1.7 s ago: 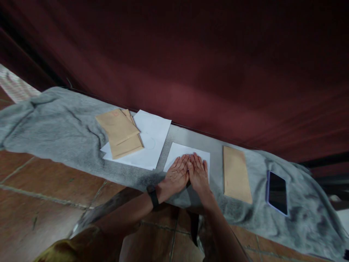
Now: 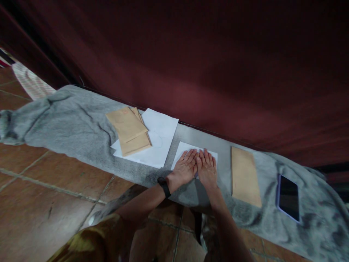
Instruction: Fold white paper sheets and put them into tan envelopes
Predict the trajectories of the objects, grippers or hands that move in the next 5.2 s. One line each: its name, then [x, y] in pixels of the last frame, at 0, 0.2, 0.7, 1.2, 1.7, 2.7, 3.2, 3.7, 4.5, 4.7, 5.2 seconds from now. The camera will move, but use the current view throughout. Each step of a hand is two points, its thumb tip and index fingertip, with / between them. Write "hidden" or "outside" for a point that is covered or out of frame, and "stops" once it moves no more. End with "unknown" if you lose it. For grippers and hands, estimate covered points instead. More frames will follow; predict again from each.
left hand: [196, 165]/[199, 155] [194, 160]/[194, 150] [193, 159]/[189, 147] [194, 162]/[195, 151] [196, 168]/[199, 156] [192, 159]/[190, 148] [193, 157]/[191, 147] [195, 159]/[198, 149] [192, 156]/[187, 145] [191, 157]/[187, 144] [188, 157]/[184, 145]
right hand: [199, 162]/[199, 152] [200, 161]/[203, 152] [205, 163]/[212, 154] [206, 164]/[210, 154] [197, 164]/[198, 154] [202, 164]/[207, 154] [206, 163]/[212, 154] [197, 159]/[199, 151] [206, 162]/[212, 154] [207, 163]/[215, 155] [209, 166]/[219, 158]

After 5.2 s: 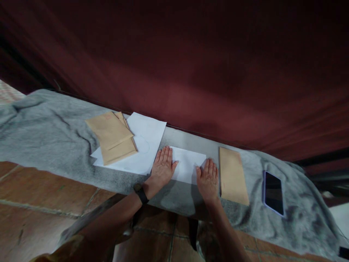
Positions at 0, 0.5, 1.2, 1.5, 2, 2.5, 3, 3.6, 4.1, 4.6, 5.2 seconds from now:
left hand: [176, 161]/[172, 149] [180, 173]/[185, 160] [181, 164]/[186, 154] [182, 162]/[185, 153] [183, 161]/[184, 151] [180, 161]/[179, 150] [176, 162]/[175, 150] [180, 174]/[185, 162] [182, 175]/[181, 160] [176, 168]/[174, 155] [185, 166]/[189, 155]
right hand: [198, 169]/[208, 160] [182, 172]/[184, 159] [182, 163]/[186, 154] [185, 161]/[188, 153] [187, 162]/[191, 153] [192, 165]/[197, 156] [198, 168]/[204, 159] [183, 172]/[186, 160] [190, 172]/[194, 160] [197, 172]/[203, 161] [186, 164]/[188, 155]

